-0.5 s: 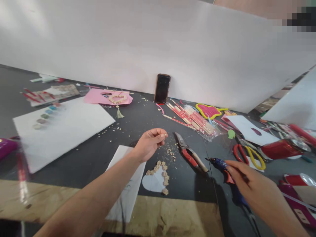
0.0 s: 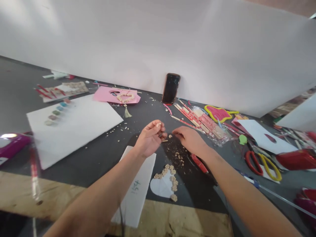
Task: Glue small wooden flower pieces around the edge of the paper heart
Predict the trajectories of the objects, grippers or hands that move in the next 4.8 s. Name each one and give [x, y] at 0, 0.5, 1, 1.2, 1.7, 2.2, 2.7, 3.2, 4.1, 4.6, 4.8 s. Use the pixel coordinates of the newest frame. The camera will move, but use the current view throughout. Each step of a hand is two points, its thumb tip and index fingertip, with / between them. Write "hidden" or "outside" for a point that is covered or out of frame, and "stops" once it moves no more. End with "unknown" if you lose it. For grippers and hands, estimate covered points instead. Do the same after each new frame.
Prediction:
small wooden flower piece: [170, 136] [170, 136] [190, 155] [190, 154] [188, 156] [187, 157] [187, 156] [187, 156] [188, 157] stops
tiny cut wooden bit: [160, 124] [166, 128] [184, 151] [185, 152] hidden hidden hidden hidden hidden hidden hidden
left hand: [162, 124]/[159, 124] [167, 127]/[165, 128] [186, 150]/[185, 150] [188, 152]/[186, 153] [188, 155]/[188, 155] [188, 155]/[186, 155] [186, 155]/[185, 154] [186, 156]/[184, 154] [190, 156]/[185, 152] stops
right hand: [177, 134]/[172, 134] [175, 137]/[171, 139] [190, 156]/[188, 156] [190, 155]/[187, 155] [189, 156]/[186, 157] [188, 158]/[186, 159] [188, 159]/[185, 157] [188, 158]/[185, 156] [189, 159]/[185, 154] [189, 159]/[184, 153] [190, 159]/[188, 153]

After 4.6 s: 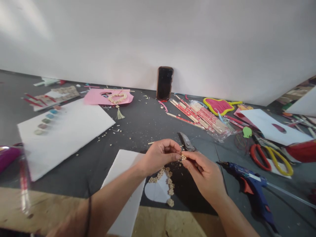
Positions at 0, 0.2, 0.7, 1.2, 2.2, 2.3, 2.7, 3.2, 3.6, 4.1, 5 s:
left hand: [184, 156]/[180, 151] [184, 155]/[180, 151] [185, 157]/[184, 157] [185, 160]/[183, 157] [183, 159]/[181, 149] [182, 161]/[181, 151] [186, 164]/[184, 157] [183, 159]/[183, 158] [183, 161]/[183, 160] [186, 163]/[181, 162] [185, 158]/[181, 161]
right hand: [184, 160]/[180, 154] [186, 160]/[183, 153] [184, 162]/[183, 155] [188, 159]/[184, 158] [190, 157]/[184, 153] [187, 159]/[181, 155] [188, 158]/[184, 157] [187, 158]/[185, 158] [187, 158]/[185, 156] [187, 163]/[183, 159] [185, 163]/[184, 158]

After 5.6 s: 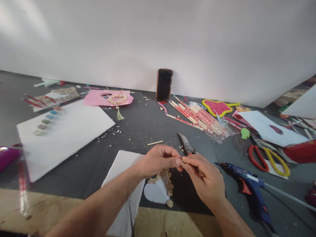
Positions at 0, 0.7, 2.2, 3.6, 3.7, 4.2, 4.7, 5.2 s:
right hand: [187, 163]/[182, 161] [185, 164]/[183, 155] [188, 163]/[182, 162] [186, 161]/[183, 162] [186, 161]/[183, 163] [185, 161]/[182, 163] [184, 162]/[183, 168] [185, 160]/[185, 166]

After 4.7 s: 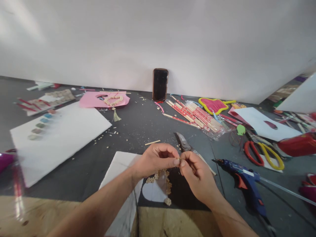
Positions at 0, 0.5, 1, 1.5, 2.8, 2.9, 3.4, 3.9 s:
small wooden flower piece: [180, 160] [180, 160] [167, 147] [167, 146] [177, 156] stops
left hand: [180, 162]/[178, 159] [178, 161]/[177, 158] [167, 145]/[166, 144] [168, 145]/[166, 145] [179, 160]/[178, 154] [179, 159]/[179, 154] [180, 158]/[180, 153] [178, 156]/[180, 154]
right hand: [181, 160]/[180, 166] [182, 158]/[182, 164] [199, 147]/[204, 154] [216, 140]/[210, 133] [181, 157]/[177, 155] [180, 157]/[177, 158] [182, 155]/[180, 154] [181, 160]/[177, 155]

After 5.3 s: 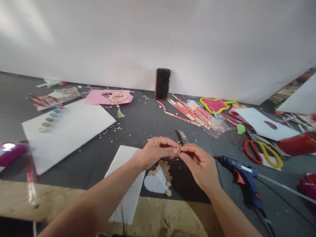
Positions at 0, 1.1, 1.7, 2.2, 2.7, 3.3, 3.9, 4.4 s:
right hand: [181, 153]/[180, 151] [182, 151]/[180, 154] [180, 155]/[177, 150] [180, 154]/[177, 151] [191, 149]/[190, 141] [184, 155]/[179, 155] [191, 162]/[190, 163] [192, 163]/[192, 164]

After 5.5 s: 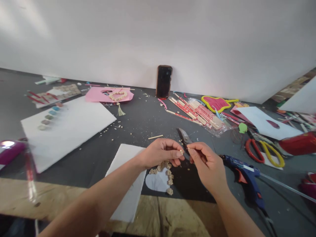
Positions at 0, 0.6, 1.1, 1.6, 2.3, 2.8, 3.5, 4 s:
blue hot glue gun: [247, 174] [247, 174] [249, 175] [288, 189] [233, 182] [221, 177] [221, 178] [224, 180]
small wooden flower piece: [182, 153] [177, 147] [177, 146] [178, 150] [180, 154] stops
left hand: [185, 153]/[182, 153] [180, 148]/[178, 149] [180, 148]/[179, 150] [181, 151]/[179, 151] [182, 155]/[181, 153] [183, 157]/[180, 154] [184, 158]/[181, 156] [182, 156]/[180, 155]
right hand: [190, 149]/[186, 149] [206, 161]/[200, 160] [248, 186]/[251, 188] [264, 190]/[260, 183] [229, 186]/[212, 184] [218, 183]/[206, 188] [216, 185]/[206, 190] [218, 185]/[207, 193]

